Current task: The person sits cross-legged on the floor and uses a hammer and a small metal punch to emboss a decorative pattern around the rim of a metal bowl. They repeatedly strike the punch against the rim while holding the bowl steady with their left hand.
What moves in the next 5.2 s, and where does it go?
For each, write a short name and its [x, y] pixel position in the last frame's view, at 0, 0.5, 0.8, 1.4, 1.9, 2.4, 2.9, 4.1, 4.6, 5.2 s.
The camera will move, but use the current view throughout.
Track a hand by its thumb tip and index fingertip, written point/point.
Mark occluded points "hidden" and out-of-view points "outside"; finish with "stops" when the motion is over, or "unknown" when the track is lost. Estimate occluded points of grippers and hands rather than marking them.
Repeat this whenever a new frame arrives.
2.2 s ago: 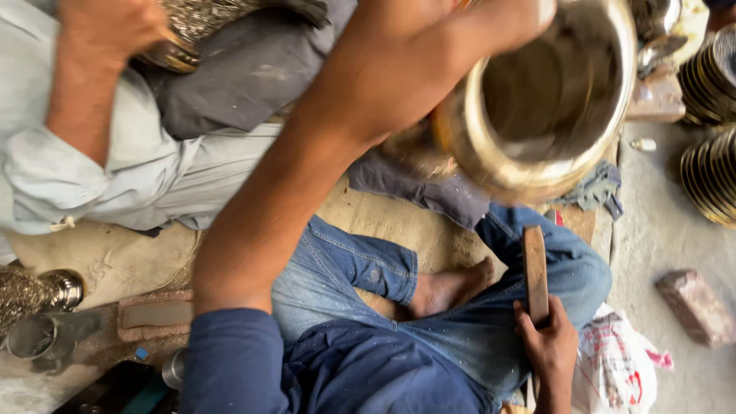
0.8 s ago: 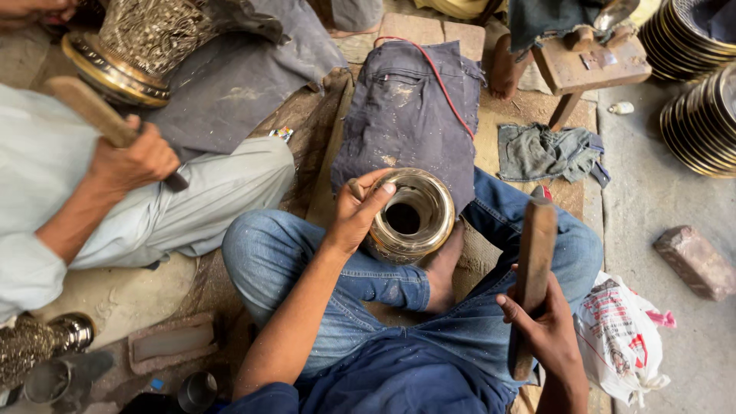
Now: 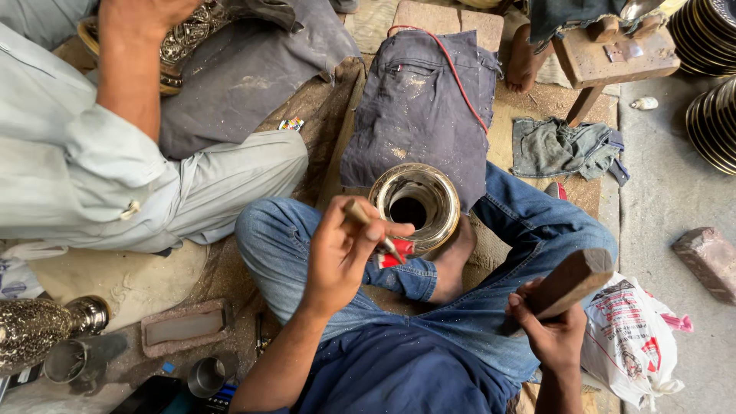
wooden hammer stick: [563, 287] [572, 272] [592, 267] [563, 277] [560, 284] [666, 285] [541, 294] [541, 294] [554, 297] [546, 282]
small metal punch with red grip: [374, 230] [433, 211] [438, 209] hidden hidden [443, 235] [450, 236] [444, 245] stops
left hand: [377, 221]/[374, 207] [448, 224]/[445, 210] [454, 218]/[450, 205] [462, 222]/[466, 200] [463, 227]/[465, 204] [452, 236]/[456, 225] [452, 237]/[459, 219] [450, 246]/[455, 231] [446, 245]/[452, 231] [440, 245]/[459, 228]
right hand: [515, 302]/[527, 289] [526, 295]/[540, 284] [551, 300]/[582, 280] [575, 314]/[600, 276] [571, 318]/[594, 296] [609, 309]/[639, 284] [564, 327]/[587, 305] [568, 331]/[586, 318] [569, 326]/[592, 307] [549, 326]/[569, 294]

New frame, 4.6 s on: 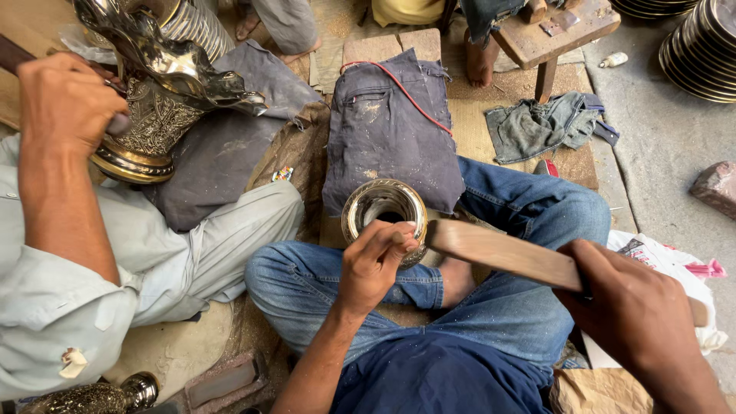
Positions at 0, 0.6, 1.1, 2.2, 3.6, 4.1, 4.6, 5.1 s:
wooden hammer stick: [538, 265] [525, 251] [539, 268] [511, 231] [498, 205] [504, 227] [536, 182] [523, 175]
small metal punch with red grip: [405, 238] [410, 239] [400, 241] [374, 243] [383, 247] [392, 247] [342, 213] [393, 223]
left hand: [414, 241]/[414, 227] [410, 242]/[417, 222] [406, 247]/[408, 223] [392, 247]/[386, 230] [391, 249]/[392, 232] [402, 245]/[397, 224] [367, 225]/[359, 215] [404, 236]/[395, 213]
right hand: [560, 289]/[575, 264] [540, 293]/[548, 257] [549, 293]/[567, 265] [538, 269]/[556, 241] [540, 249]/[543, 212] [533, 255]/[536, 216] [541, 231]/[556, 204] [529, 218]/[528, 188]

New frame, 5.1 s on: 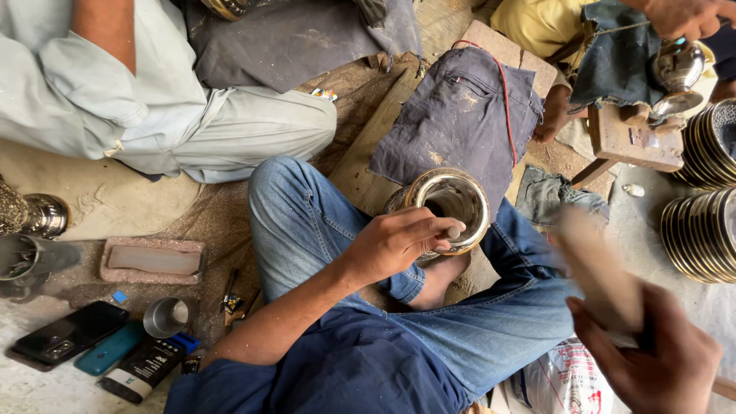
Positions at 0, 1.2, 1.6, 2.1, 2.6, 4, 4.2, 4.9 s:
wooden hammer stick: [598, 276] [579, 265] [548, 269] [555, 284] [563, 282] [548, 273] [599, 254] [543, 251]
small metal punch with red grip: [449, 232] [439, 225] [433, 225] [446, 237] [427, 212] [442, 230] [423, 214] [434, 221]
left hand: [449, 250]/[460, 226] [441, 243]/[455, 220] [442, 244]/[448, 222] [443, 249]/[458, 228] [432, 231]/[444, 221] [440, 244]/[452, 222] [432, 233]/[444, 215] [433, 235]/[444, 214]
right hand: [573, 312]/[596, 289] [581, 327]/[617, 292] [554, 299]/[578, 262] [571, 313]/[590, 288] [577, 320]/[603, 289] [576, 314]/[595, 281] [573, 304]/[615, 263] [575, 286]/[607, 263]

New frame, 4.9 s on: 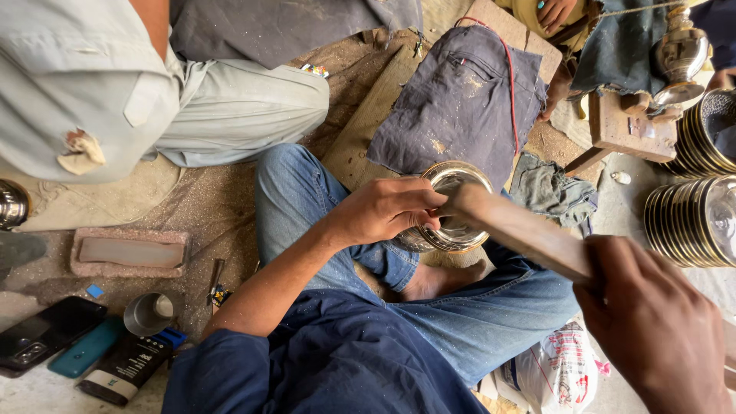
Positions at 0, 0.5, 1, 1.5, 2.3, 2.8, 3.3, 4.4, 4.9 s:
wooden hammer stick: [546, 244] [542, 256] [569, 225] [526, 219] [544, 228] [526, 242] [518, 242] [531, 228] [573, 205]
small metal punch with red grip: [438, 213] [439, 218] [420, 191] [425, 195] [426, 188] [430, 198] [433, 203] [442, 197] [439, 178]
left hand: [436, 227]/[450, 206] [436, 227]/[450, 209] [429, 210]/[437, 195] [428, 212]/[442, 193] [429, 210]/[445, 193] [425, 213]/[441, 196] [431, 213]/[443, 198] [430, 216]/[444, 200] [432, 200]/[449, 187]
right hand: [578, 280]/[612, 258] [576, 292]/[596, 274] [582, 263]/[626, 228] [568, 269]/[586, 227] [580, 286]/[586, 248] [561, 291]/[581, 246] [566, 280]/[569, 246] [553, 289]/[568, 247] [574, 276]/[604, 236]

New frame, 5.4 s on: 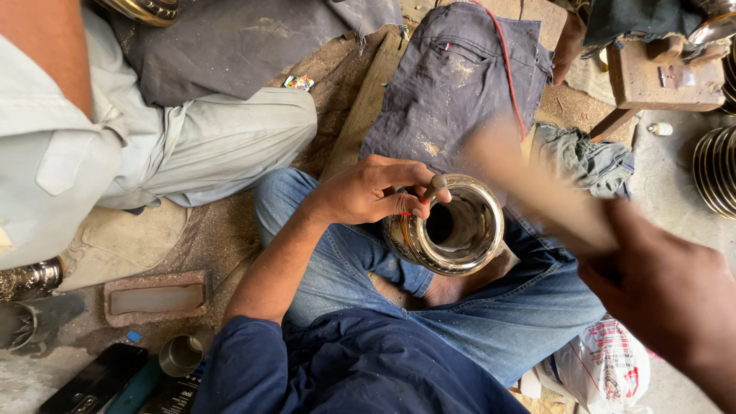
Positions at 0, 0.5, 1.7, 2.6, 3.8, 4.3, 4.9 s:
wooden hammer stick: [546, 193] [549, 218] [631, 262] [586, 266] [665, 210] [643, 222] [638, 288]
small metal punch with red grip: [432, 191] [435, 196] [517, 221] [517, 228] [520, 216] [512, 223] [512, 233]
left hand: [425, 217]/[443, 197] [424, 217]/[443, 201] [511, 236]/[522, 210] [518, 242]/[528, 212] [515, 235]/[528, 205] [511, 242]/[522, 214] [507, 249]/[515, 222]
right hand: [583, 255]/[604, 219] [581, 270]/[598, 224] [618, 319]/[650, 288] [625, 321]/[663, 296] [643, 281]/[684, 266] [632, 288]/[666, 270] [607, 329]/[654, 316]

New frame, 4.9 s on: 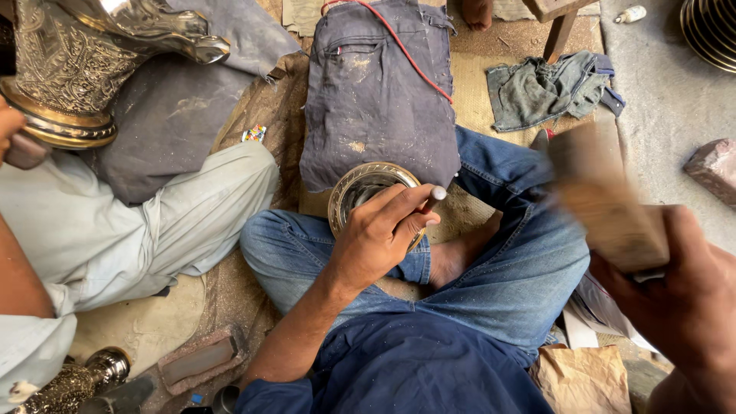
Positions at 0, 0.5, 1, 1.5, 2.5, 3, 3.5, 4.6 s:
wooden hammer stick: [607, 201] [547, 201] [560, 196] [552, 198] [557, 196] [548, 223] [571, 216] [558, 212]
small metal punch with red grip: [434, 199] [443, 199] [446, 196] [448, 194] [439, 210] [443, 213] [444, 210] [450, 206]
left hand: [436, 216]/[432, 188] [440, 219]/[440, 187] [438, 217]/[441, 189] [440, 217]/[441, 188] [436, 232]/[442, 201] [440, 234]/[443, 201] [437, 232]/[443, 201] [439, 228]/[449, 197]
right hand: [590, 256]/[633, 225] [603, 239]/[623, 215] [598, 239]/[613, 220] [594, 243]/[614, 219] [598, 233]/[621, 206] [579, 278]/[610, 240] [585, 274]/[603, 243] [583, 265]/[600, 235]

